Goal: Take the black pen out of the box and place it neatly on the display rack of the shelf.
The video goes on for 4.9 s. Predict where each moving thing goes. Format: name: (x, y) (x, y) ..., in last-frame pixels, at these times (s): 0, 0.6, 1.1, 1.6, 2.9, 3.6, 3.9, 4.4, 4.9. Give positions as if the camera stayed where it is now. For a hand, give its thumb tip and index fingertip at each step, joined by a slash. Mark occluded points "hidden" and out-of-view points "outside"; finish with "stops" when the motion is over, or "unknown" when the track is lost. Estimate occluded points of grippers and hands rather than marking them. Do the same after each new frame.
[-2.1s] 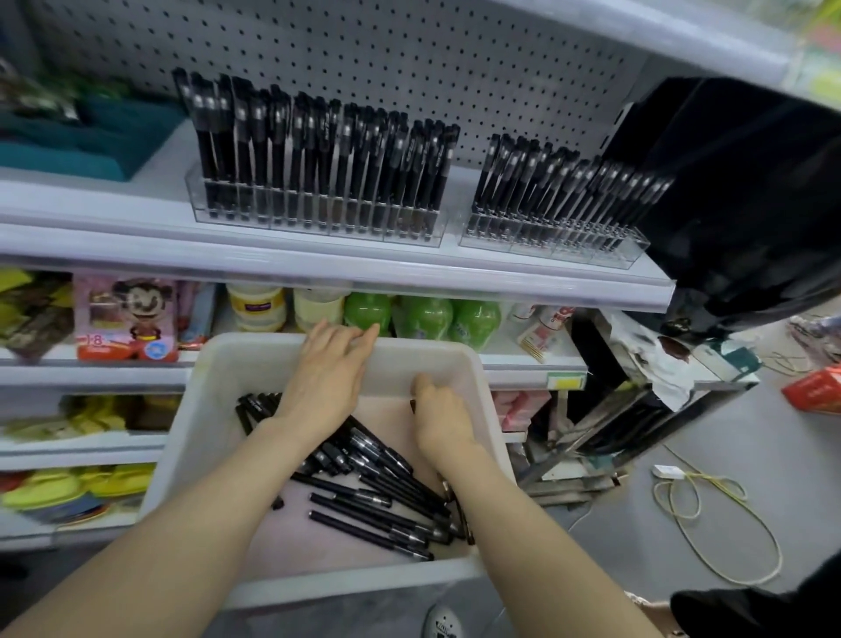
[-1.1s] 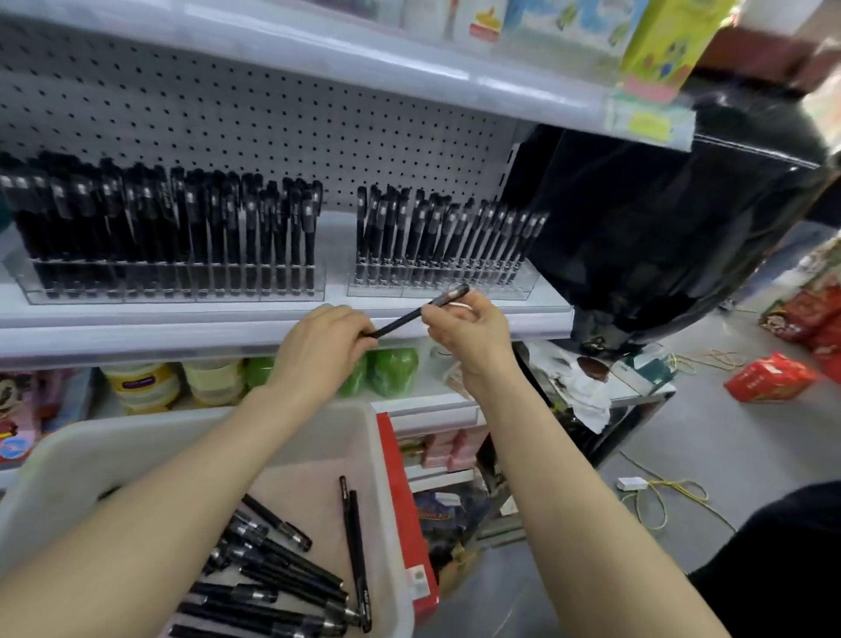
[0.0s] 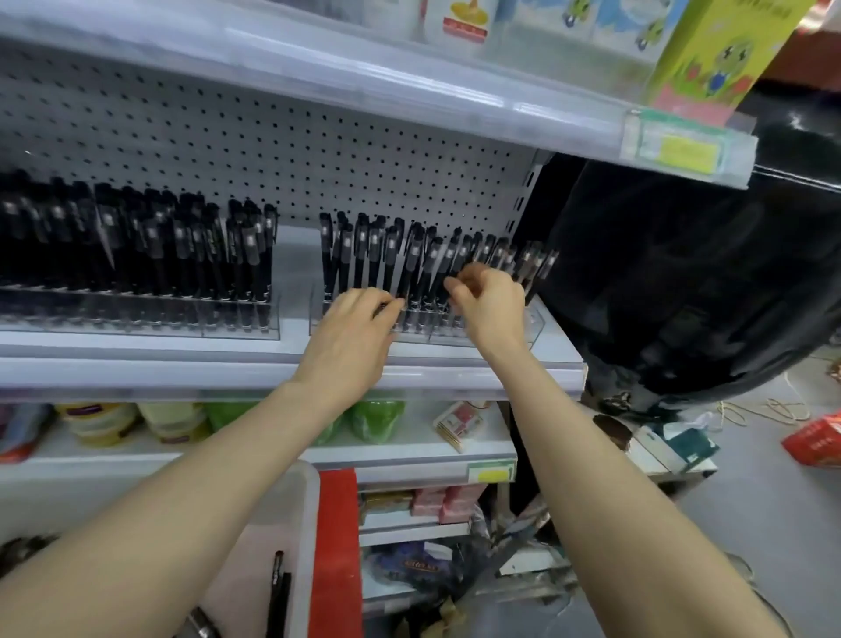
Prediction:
black pen: (275, 595) (275, 595) (275, 595) hidden (487, 286) (480, 270) (479, 275) (473, 285) hidden
left hand: (387, 337)/(392, 302) (368, 349)/(383, 307) (201, 463)/(212, 422) (176, 519)/(189, 456) (360, 339)/(366, 292) (347, 338)/(363, 294) (348, 337)/(365, 290) (334, 356)/(356, 308) (162, 525)/(181, 460)
right hand: (451, 272)/(454, 279) (451, 289)/(461, 279) (298, 416)/(297, 410) (253, 559)/(251, 545) (501, 270)/(504, 280) (477, 262)/(476, 267) (473, 268)/(472, 273) (469, 297)/(472, 293) (256, 510)/(250, 509)

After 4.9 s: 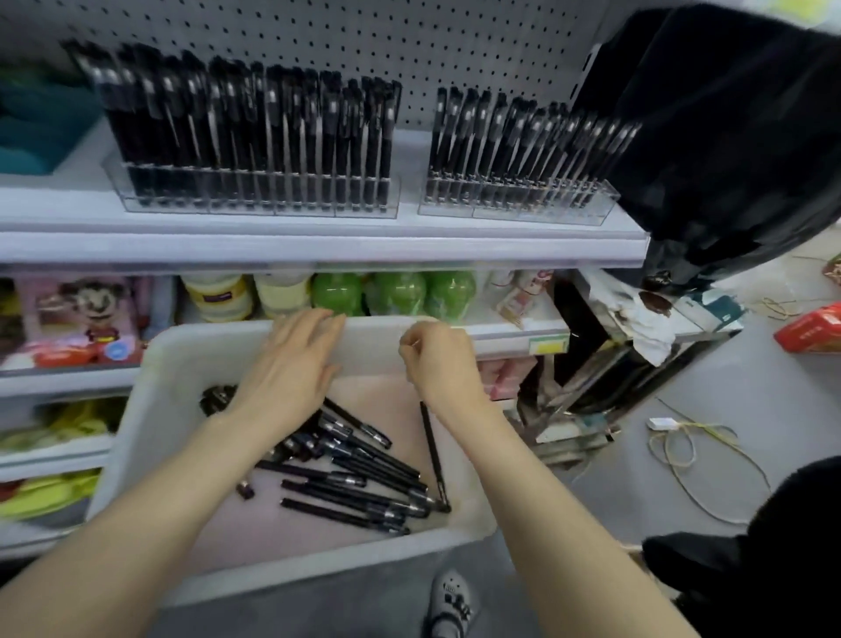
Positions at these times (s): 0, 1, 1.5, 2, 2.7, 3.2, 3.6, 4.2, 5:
black pen: (434, 455) (395, 389) (431, 278) (592, 192) (577, 157) (579, 156) hidden hidden hidden
black pen: (356, 422) (356, 422) (356, 422) (356, 422) (356, 422) (356, 422) (356, 422) (342, 410) (413, 276)
left hand: (330, 367)/(335, 318) (330, 360)/(338, 313) (395, 287)/(395, 287) (477, 220)/(486, 170) (466, 224)/(474, 181) (463, 227)/(475, 177) (360, 302)/(360, 264) (280, 364)/(291, 315) (389, 307)/(383, 307)
right hand: (409, 347)/(401, 349) (392, 342)/(385, 329) (455, 268)/(445, 267) (595, 180)/(594, 176) (570, 156)/(564, 168) (573, 176)/(570, 184) (465, 248)/(460, 244) (361, 425)/(362, 419) (403, 287)/(422, 273)

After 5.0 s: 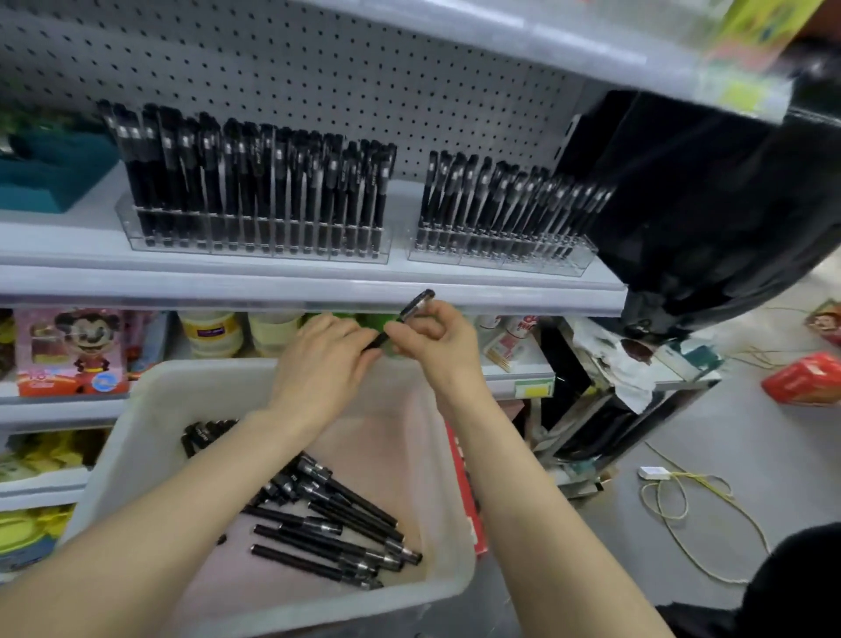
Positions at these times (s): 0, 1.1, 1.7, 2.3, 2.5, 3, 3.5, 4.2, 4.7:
black pen: (398, 321) (555, 214) (559, 212) hidden hidden hidden hidden hidden hidden
black pen: hidden hidden hidden hidden (338, 479) (314, 423) (397, 312) (615, 200) (567, 216)
left hand: (375, 350)/(369, 348) (451, 274)/(472, 233) (450, 280)/(459, 240) (271, 381)/(284, 349) (263, 387)/(282, 352) (264, 392)/(283, 353) (360, 345)/(351, 339) (462, 272)/(477, 233) (452, 276)/(478, 235)
right hand: (389, 331)/(406, 319) (555, 211)/(549, 219) (563, 228)/(563, 219) (349, 401)/(340, 404) (303, 456)/(317, 455) (324, 426)/(334, 427) (407, 307)/(410, 309) (619, 196)/(621, 198) (568, 217)/(567, 216)

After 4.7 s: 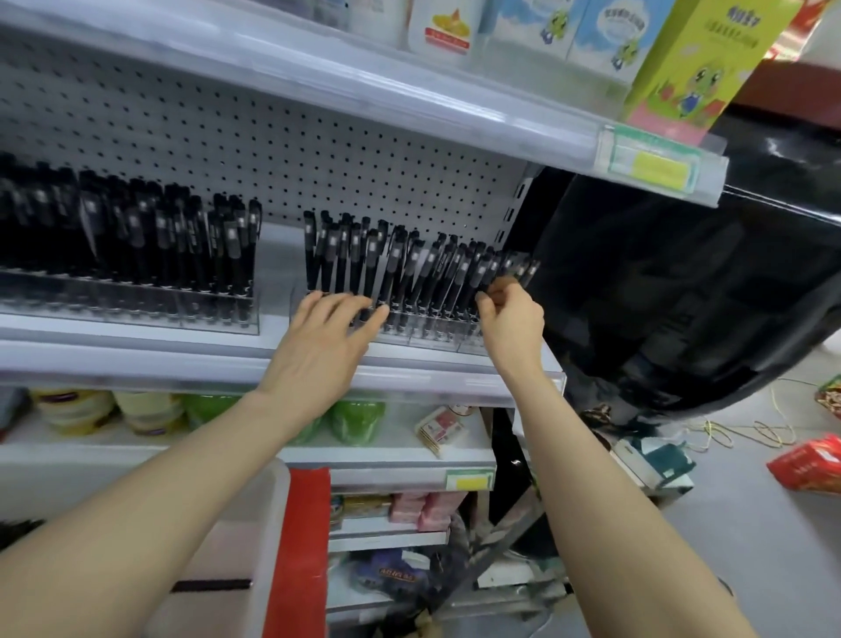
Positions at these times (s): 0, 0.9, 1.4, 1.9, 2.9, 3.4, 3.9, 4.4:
black pen: (197, 585) (197, 585) (190, 568) (205, 500) (520, 275) (493, 292) hidden hidden
bunch of black pens: (52, 611) (52, 611) (52, 611) (52, 611) hidden hidden hidden (68, 581)
left hand: (344, 352)/(376, 306) (144, 428)/(162, 409) (81, 494)/(112, 446) (83, 488)/(118, 446) (384, 353)/(401, 305) (384, 356)/(400, 310) (297, 384)/(312, 336) outside/(1, 462)
right hand: (488, 292)/(490, 289) (307, 396)/(311, 372) (173, 595)/(159, 579) (171, 530)/(178, 526) (532, 267)/(530, 273) (497, 294)/(494, 301) (486, 329)/(502, 309) outside/(28, 609)

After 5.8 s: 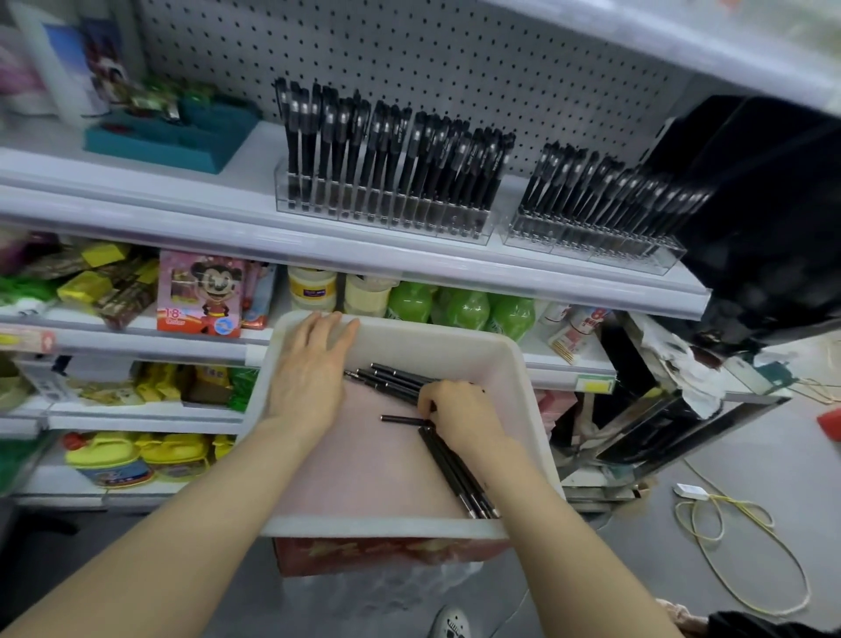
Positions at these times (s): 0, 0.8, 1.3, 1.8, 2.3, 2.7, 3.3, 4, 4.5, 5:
black pen: (418, 422) (562, 288) (733, 221) (686, 213) (685, 215) hidden hidden hidden hidden hidden
black pen: hidden hidden hidden hidden hidden hidden (454, 400) (485, 323) (639, 279) (707, 209)
left hand: (319, 367)/(347, 317) (534, 305)/(538, 292) (571, 266)/(592, 229) (583, 267)/(589, 228) (576, 267)/(591, 230) (454, 309)/(453, 287) (403, 355)/(411, 322) (450, 349)/(453, 332) (581, 284)/(584, 261) (565, 260)/(583, 224)
right hand: (448, 415)/(421, 410) (555, 296)/(553, 295) (742, 213)/(732, 222) (689, 212)/(684, 210) (681, 227)/(680, 223) (593, 271)/(592, 258) (474, 398)/(459, 381) (495, 317)/(509, 305) (645, 278)/(642, 286) (715, 205)/(708, 207)

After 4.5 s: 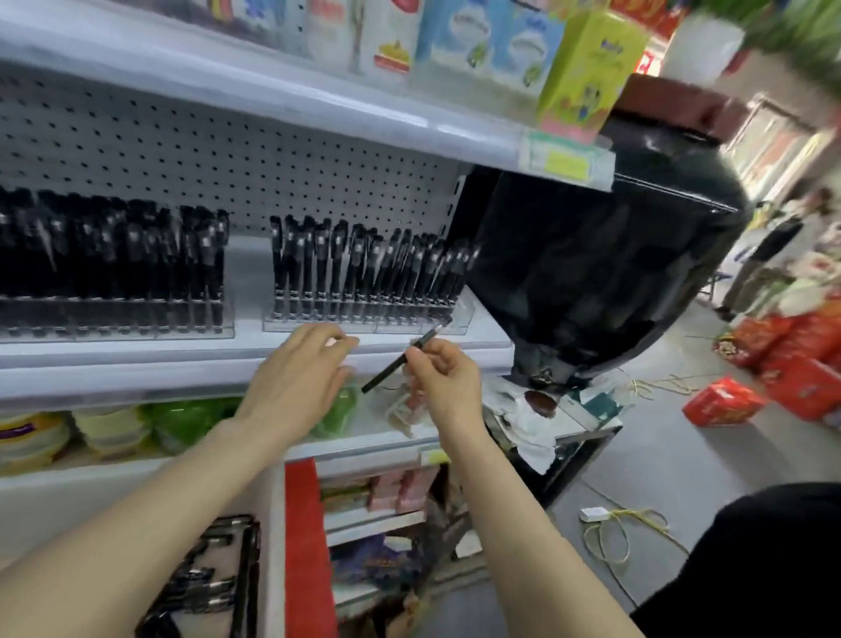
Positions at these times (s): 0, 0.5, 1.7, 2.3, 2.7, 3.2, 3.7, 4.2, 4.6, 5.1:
black pen: (406, 355) (479, 265) hidden hidden hidden hidden hidden hidden hidden hidden
black pen: hidden hidden hidden (166, 556) (139, 499) (262, 364) (311, 244) (287, 267) (285, 276) hidden
left hand: (346, 369)/(350, 341) (342, 339)/(353, 296) (68, 499)/(86, 450) (46, 535)/(77, 469) (94, 523)/(117, 487) (191, 404)/(204, 374) (218, 342)/(258, 279) (224, 343)/(261, 283) (216, 361)/(254, 302) (65, 512)/(90, 459)
right hand: (412, 353)/(411, 362) (483, 261)/(481, 262) (280, 413)/(271, 397) (177, 561)/(191, 543) (145, 504)/(148, 501) (267, 358)/(259, 351) (305, 238)/(311, 246) (284, 261)/(298, 277) (283, 283)/(293, 281) (183, 522)/(161, 532)

